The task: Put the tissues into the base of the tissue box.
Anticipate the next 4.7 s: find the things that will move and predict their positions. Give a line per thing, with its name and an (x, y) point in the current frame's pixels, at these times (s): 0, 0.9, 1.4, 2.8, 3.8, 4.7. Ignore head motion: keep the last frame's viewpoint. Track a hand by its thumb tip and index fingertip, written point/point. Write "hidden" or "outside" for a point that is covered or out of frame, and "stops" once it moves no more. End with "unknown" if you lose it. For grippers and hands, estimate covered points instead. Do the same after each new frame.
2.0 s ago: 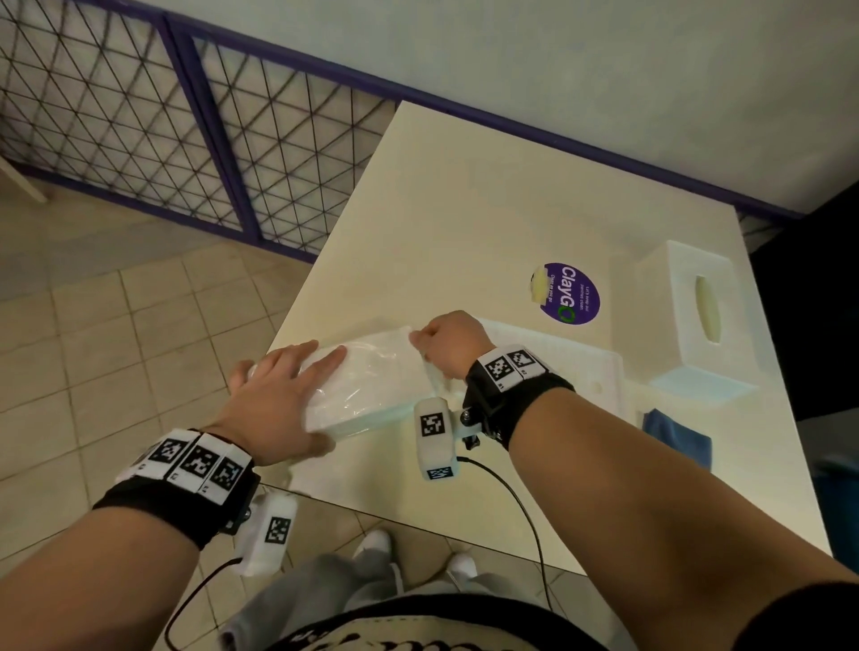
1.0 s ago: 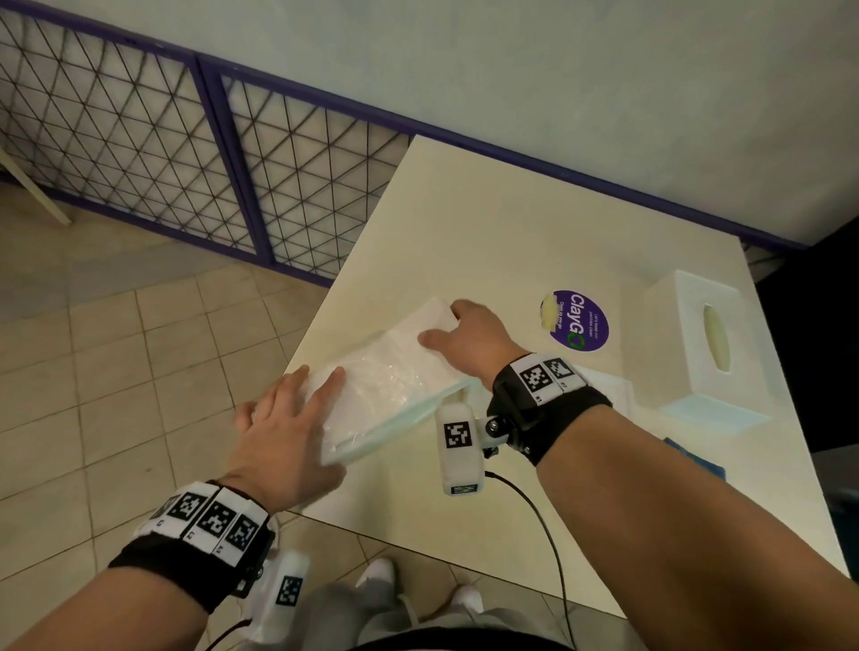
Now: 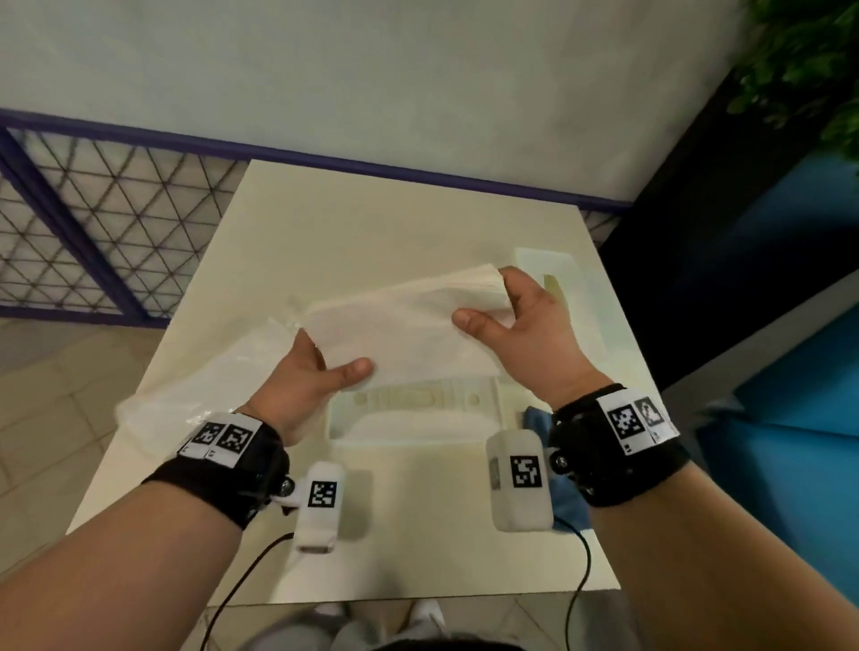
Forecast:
clear plastic tissue wrapper: (208, 383) (208, 383) (208, 383) (201, 410) (195, 409) (244, 391)
stack of white tissues: (403, 326) (416, 393) (415, 375) (414, 415) stops
stack of white tissues: (208, 383) (208, 383) (208, 383) (223, 390) (230, 371) (307, 272)
left hand: (381, 363)/(354, 337) (367, 413)/(360, 376) (365, 369)/(351, 359) (215, 428)/(188, 387) (215, 431)/(190, 392) (306, 375)/(222, 307)
right hand: (457, 311)/(471, 298) (473, 413)/(482, 382) (475, 379)/(485, 363) (237, 342)/(281, 359) (254, 352)/(275, 347) (360, 244)/(359, 229)

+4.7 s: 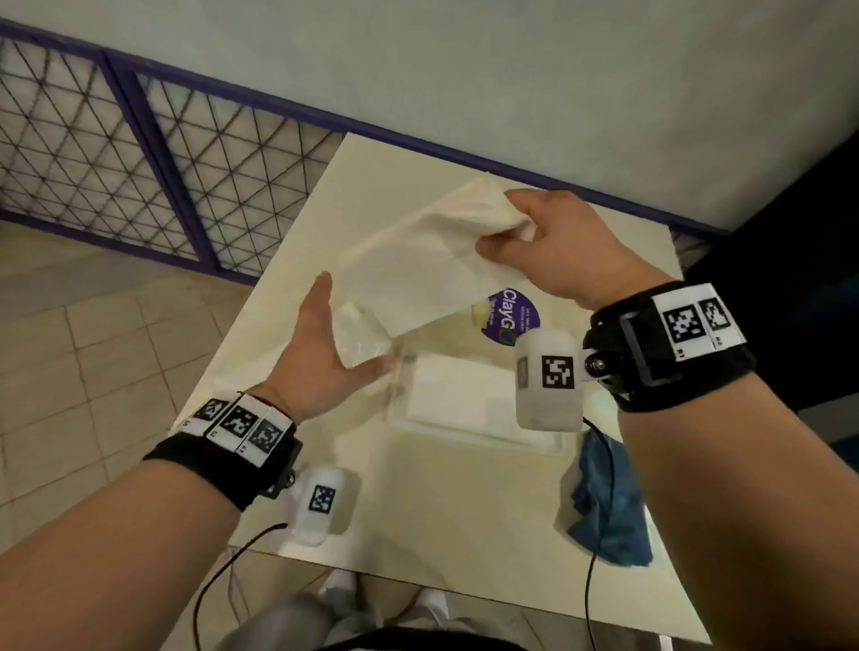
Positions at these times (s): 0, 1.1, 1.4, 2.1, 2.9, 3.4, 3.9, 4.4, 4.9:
clear plastic tissue wrapper: (346, 344) (346, 344) (346, 344) (346, 344) (346, 344) (290, 357) (280, 361) (286, 369) (291, 371)
stack of white tissues: (427, 258) (502, 381) (507, 373) (501, 370) (479, 403) stops
stack of white tissues: hidden (324, 370) (324, 370) (324, 370) (324, 370) (305, 356) (293, 358) stops
left hand: (393, 356)/(323, 276) (438, 399)/(444, 357) (450, 381)/(456, 358) (450, 360)/(432, 336) (361, 342)/(338, 312) (317, 404)/(278, 344) (317, 406)/(276, 351) stops
right hand: (480, 238)/(478, 222) (544, 421)/(552, 380) (552, 409)/(555, 366) (548, 378)/(581, 349) (488, 325)/(495, 307) (350, 324)/(358, 316) (342, 332)/(349, 311) (348, 328)/(338, 314) (347, 343)/(361, 346)

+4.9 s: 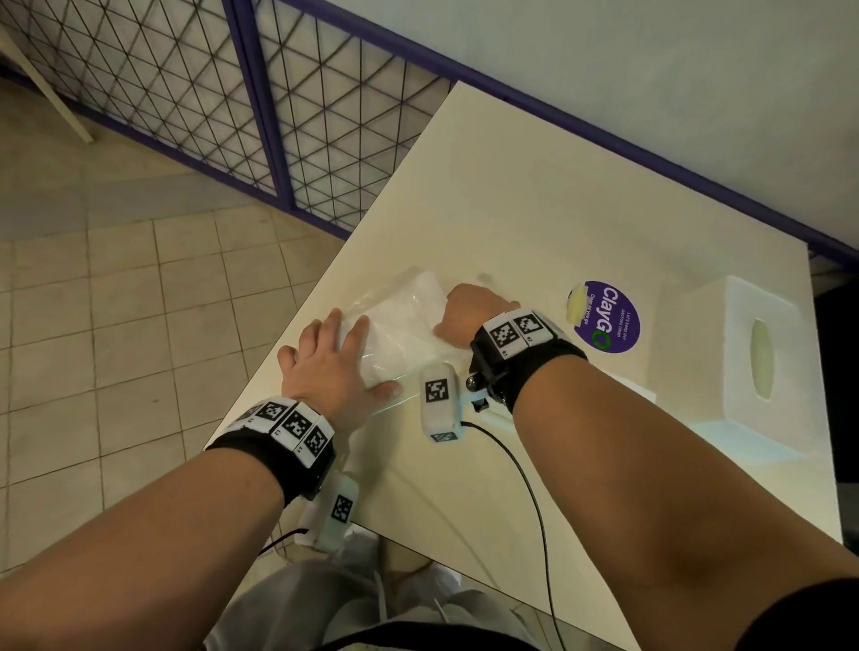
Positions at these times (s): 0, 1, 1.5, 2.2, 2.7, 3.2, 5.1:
clear plastic tissue wrapper: (383, 338) (425, 302) (413, 298) stops
stack of white tissues: (397, 329) (597, 208) (689, 271) (603, 367) (588, 378) (584, 378) (543, 384)
left hand: (402, 381)/(364, 314) (415, 329)/(373, 291) (587, 291)/(552, 270) (542, 371)/(558, 339) (531, 374)/(558, 340) (541, 369)/(564, 339) unknown
right hand: (438, 318)/(452, 324) (641, 196)/(633, 198) (777, 293)/(777, 293) (665, 409)/(688, 393) (653, 418)/(684, 387) (663, 419)/(689, 383) unknown

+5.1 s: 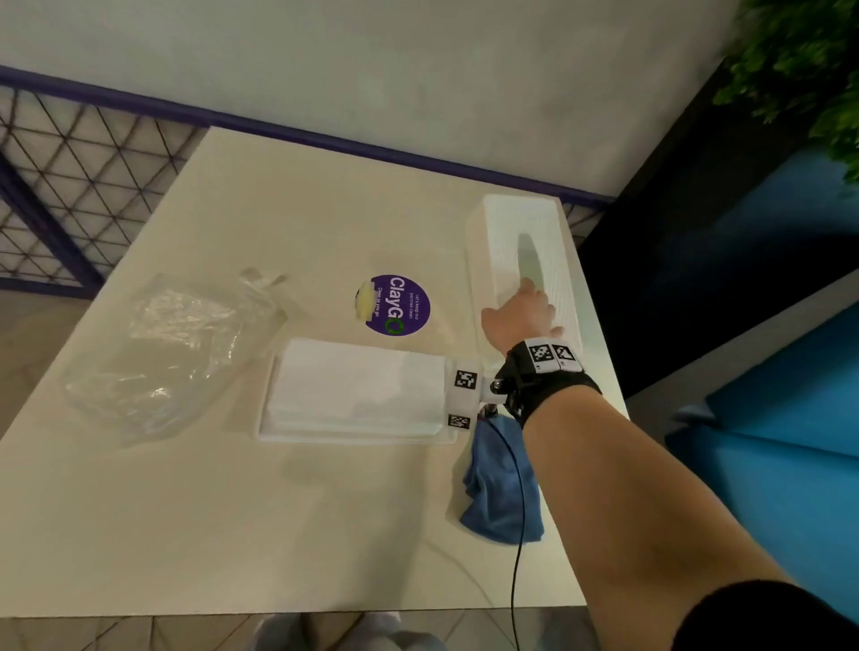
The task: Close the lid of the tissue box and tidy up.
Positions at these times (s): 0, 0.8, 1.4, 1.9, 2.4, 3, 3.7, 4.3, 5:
white slotted tissue box lid: hidden hidden (336, 384) (353, 384) (355, 388) (360, 384) (349, 358) (344, 353) (336, 336)

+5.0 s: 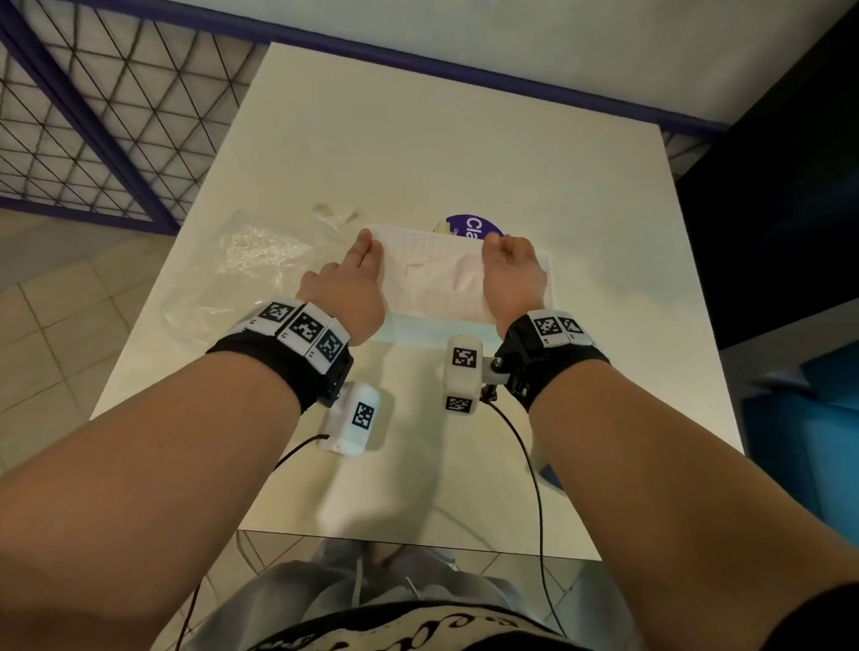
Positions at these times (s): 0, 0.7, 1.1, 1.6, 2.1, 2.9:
clear plastic tissue wrapper: (248, 271) (251, 317) (234, 305) (366, 281) (484, 317) (495, 343)
white slotted tissue box lid: (450, 282) (477, 297) stops
left hand: (358, 294)/(375, 236) (197, 345)/(159, 333) (180, 315)/(175, 322) (321, 274)/(321, 289) (426, 325)/(442, 303) (468, 340)/(473, 319)
right hand: (492, 235)/(489, 244) (270, 313)/(294, 349) (262, 292)/(271, 301) (407, 295)/(409, 297) (535, 332)/(530, 304) (528, 337)/(525, 320)

